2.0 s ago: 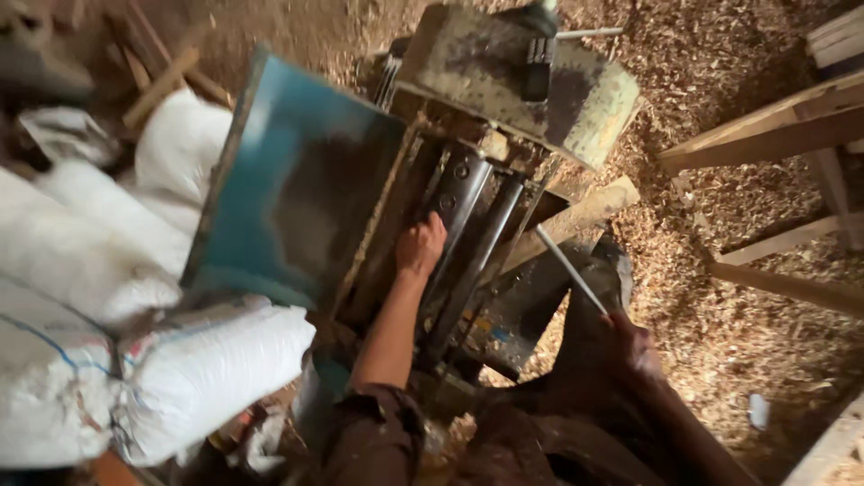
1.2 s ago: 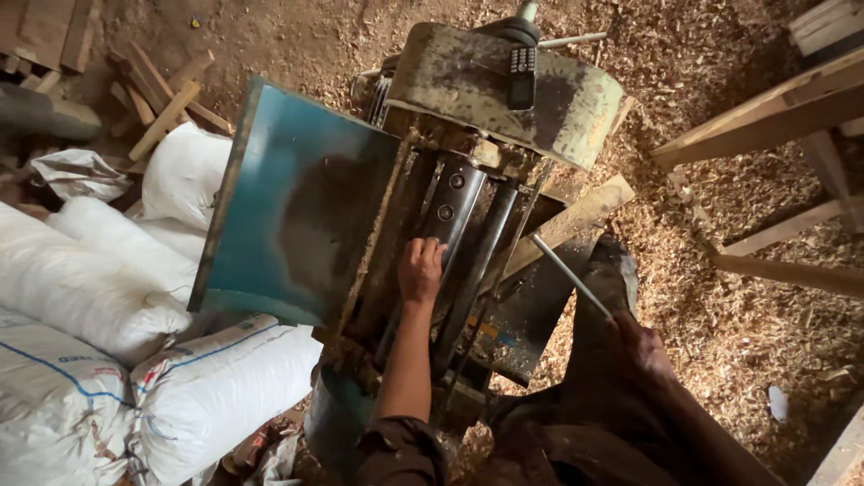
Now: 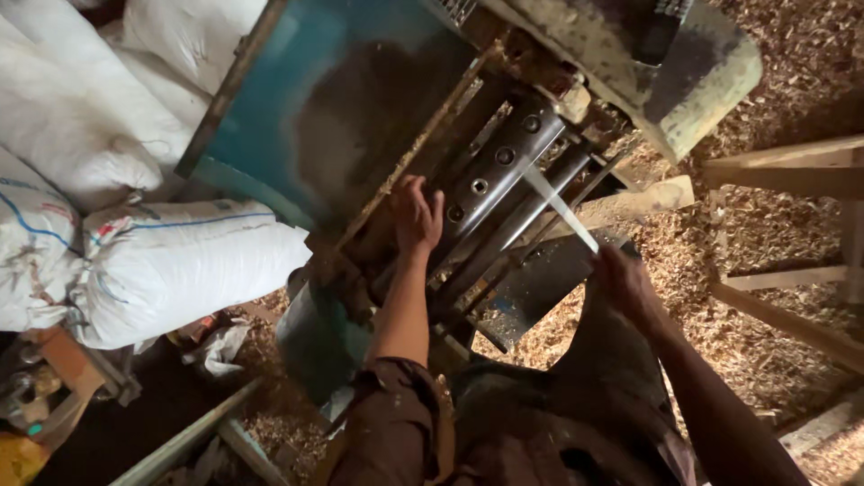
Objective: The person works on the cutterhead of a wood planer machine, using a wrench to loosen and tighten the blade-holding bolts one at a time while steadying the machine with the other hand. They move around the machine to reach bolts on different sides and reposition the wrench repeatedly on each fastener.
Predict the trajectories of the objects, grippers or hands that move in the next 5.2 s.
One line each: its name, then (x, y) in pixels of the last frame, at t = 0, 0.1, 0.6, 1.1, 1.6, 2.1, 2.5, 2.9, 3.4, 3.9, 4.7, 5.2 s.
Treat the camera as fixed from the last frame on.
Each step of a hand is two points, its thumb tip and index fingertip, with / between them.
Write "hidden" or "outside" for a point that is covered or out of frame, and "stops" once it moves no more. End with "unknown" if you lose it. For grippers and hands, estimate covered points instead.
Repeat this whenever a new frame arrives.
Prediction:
long metal wrench handle: (562, 209) (599, 151) (607, 179) (486, 274) (486, 269) (496, 206) (506, 192) (582, 145) (526, 193) (461, 294) (511, 208) (685, 157)
left hand: (445, 190)/(423, 170) (432, 187)/(414, 175) (417, 202)/(401, 193) (388, 220)/(379, 218) (367, 242)/(359, 244) (360, 254)/(351, 254) (363, 253)/(355, 254) (367, 249)/(357, 248) (368, 249)/(359, 249) (357, 253)/(352, 251) stops
right hand: (589, 253)/(592, 253) (583, 225)/(581, 235) (562, 253)/(566, 252) (555, 292)/(558, 291) (548, 278)/(546, 268) (545, 242)/(546, 235) (552, 227)/(560, 228) (583, 233)/(588, 233) (560, 242)/(562, 248) (527, 288)/(536, 292) (557, 241)/(566, 244) (618, 229)/(619, 232)

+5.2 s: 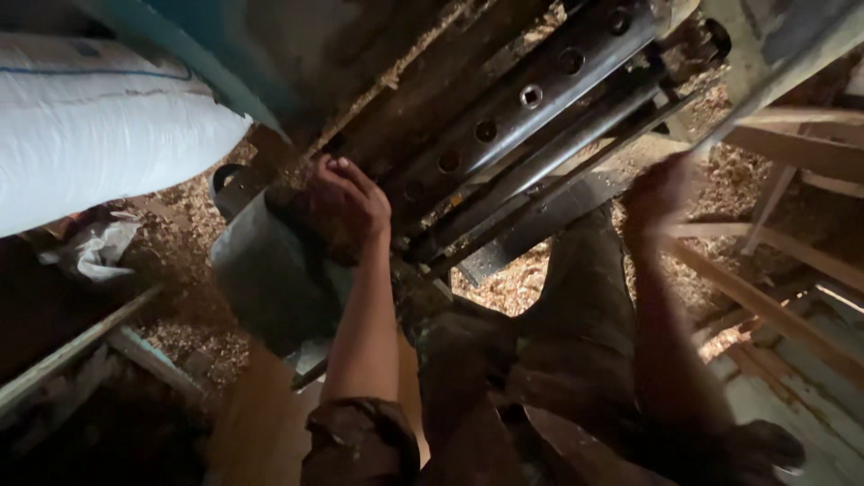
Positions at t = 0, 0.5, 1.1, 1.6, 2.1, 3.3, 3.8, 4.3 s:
long metal wrench handle: (749, 105) (663, 114) (574, 124) (486, 183) (580, 123) (591, 235) (564, 250) (522, 257)
left hand: (338, 159)/(326, 155) (336, 159)/(324, 156) (335, 157)/(320, 154) (335, 159)/(320, 155) (343, 153)/(328, 153) (527, 102)/(519, 73) (508, 93)/(499, 90) (502, 125)/(492, 110)
right hand: (643, 174)/(639, 177) (642, 188)/(638, 194) (581, 200)/(582, 207) (562, 191)/(568, 192) (658, 179)/(648, 162) (607, 298)/(604, 292) (587, 309)/(585, 308) (558, 300)/(560, 295)

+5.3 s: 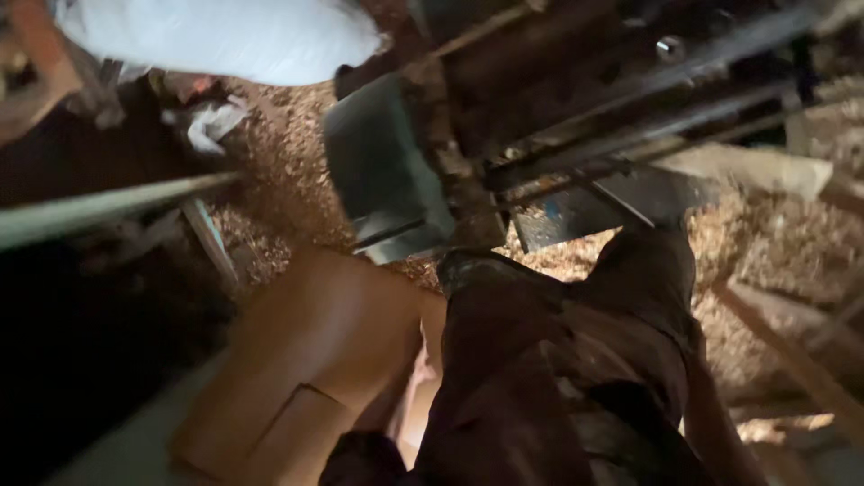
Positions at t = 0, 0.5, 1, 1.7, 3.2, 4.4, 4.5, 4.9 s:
long metal wrench handle: (617, 201) (617, 201) (617, 201) (617, 201) hidden (705, 102) (697, 102) (680, 67)
round-headed metal socket driver: hidden hidden hidden hidden (621, 162) (672, 53) stops
left hand: (338, 304)/(336, 288) (205, 388)/(196, 349) (316, 367)/(339, 307) (487, 298)/(490, 286) (607, 172)/(619, 160) (663, 75)/(664, 51) (659, 77)/(660, 55) (650, 85)/(663, 18)
right hand: (668, 300)/(695, 296) (754, 312)/(793, 288) (849, 370)/(785, 266) (652, 312)/(658, 301) (607, 217)/(611, 206) (699, 181)/(705, 164) (695, 183)/(702, 161) (698, 157)/(697, 112)

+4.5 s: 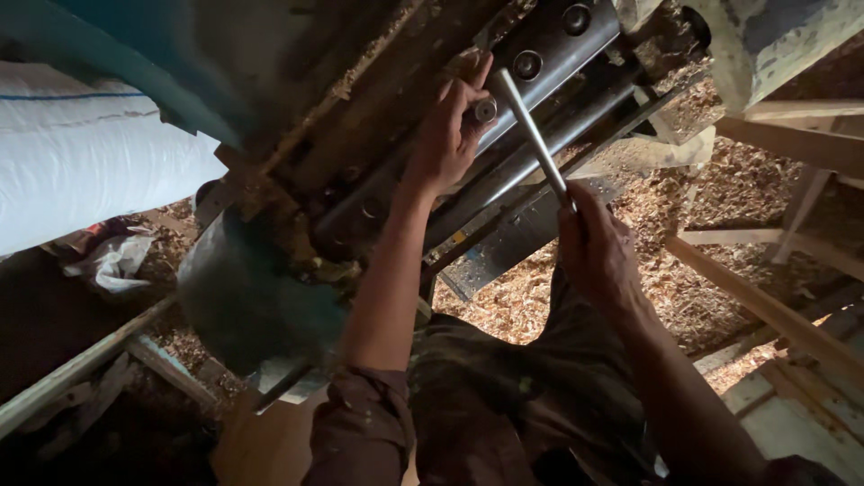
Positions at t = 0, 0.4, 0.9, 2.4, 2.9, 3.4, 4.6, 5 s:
long metal wrench handle: (533, 134) (498, 112) (504, 82) (442, 147) (419, 178) (413, 144) (425, 129) (429, 133)
round-headed metal socket driver: (483, 109) (485, 106) (488, 101) (488, 101) (488, 101) (494, 101) (512, 93) (510, 92)
left hand: (492, 116)/(481, 97) (490, 121)/(470, 59) (509, 135)/(434, 34) (390, 230)/(375, 209) (364, 229)/(354, 235) (355, 185)/(341, 186) (369, 166)/(351, 173) (373, 167)/(356, 169)
right hand: (563, 212)/(562, 188) (554, 190)/(530, 153) (550, 162)/(538, 127) (404, 204)/(401, 197) (393, 205)/(385, 203) (491, 106)/(492, 67) (523, 95)/(508, 70) (521, 93)/(504, 71)

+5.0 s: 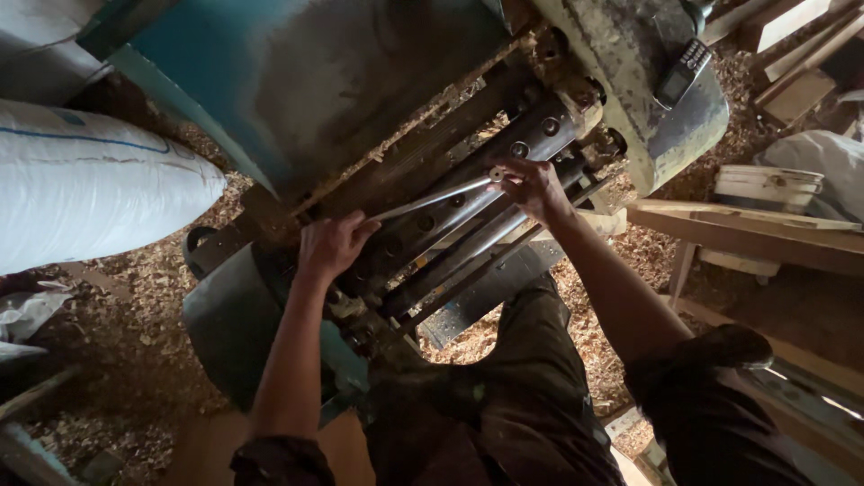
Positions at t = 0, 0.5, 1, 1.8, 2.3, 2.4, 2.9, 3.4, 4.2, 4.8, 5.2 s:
long metal wrench handle: (428, 200) (432, 193) (420, 203) (434, 210) (433, 207) (430, 207) (429, 189) (435, 205) (422, 214) (463, 235) (453, 290)
left hand: (378, 224)/(359, 225) (383, 220)/(366, 221) (393, 208)/(373, 204) (400, 232)/(377, 244) (397, 235)/(380, 239) (400, 227)/(381, 230) (394, 215)/(377, 214) (398, 220)/(376, 224) (391, 236)/(358, 246) (424, 281)/(398, 296) (421, 345)/(406, 347)
right hand: (499, 177)/(488, 160) (498, 171)/(486, 160) (460, 186)/(445, 167) (469, 181)/(457, 171) (465, 182)/(453, 170) (470, 177)/(457, 158) (463, 151)/(461, 157) (473, 161)/(471, 161) (472, 190)/(475, 172) (498, 196)/(504, 175) (485, 236)/(485, 227)

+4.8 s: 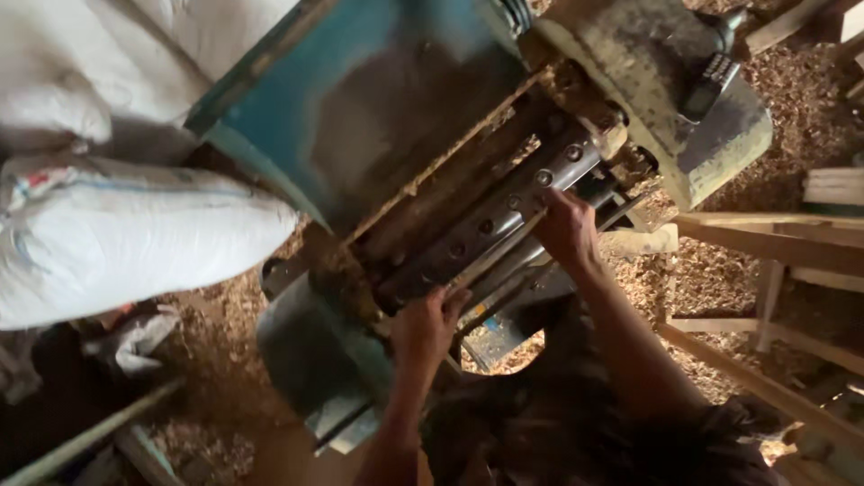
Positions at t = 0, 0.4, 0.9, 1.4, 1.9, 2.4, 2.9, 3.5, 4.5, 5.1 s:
long metal wrench handle: (497, 251) (491, 303) (459, 220) (476, 267) (483, 281) (484, 287) (490, 279) (519, 297) (588, 243) (593, 203)
steel socket: hidden hidden hidden hidden hidden hidden hidden (553, 181) (535, 190) (529, 190)
round-headed metal socket driver: hidden hidden hidden hidden hidden hidden hidden (553, 177) (536, 186) (531, 186)
left hand: (462, 295)/(440, 308) (460, 353)/(448, 356) (434, 289)/(426, 302) (449, 328)/(443, 337) (453, 339)/(446, 349) (454, 345)/(449, 358) (458, 338)/(450, 348) (500, 314)/(472, 314) (542, 195)/(530, 179) (538, 192)/(521, 181)
right hand: (529, 214)/(534, 194) (521, 253)/(521, 244) (550, 178)/(543, 167) (561, 176)/(555, 164) (592, 168)/(557, 159) (560, 175)/(544, 169) (567, 169)/(545, 165) (559, 294)/(545, 269) (622, 286)/(620, 278) (635, 230)/(627, 224)

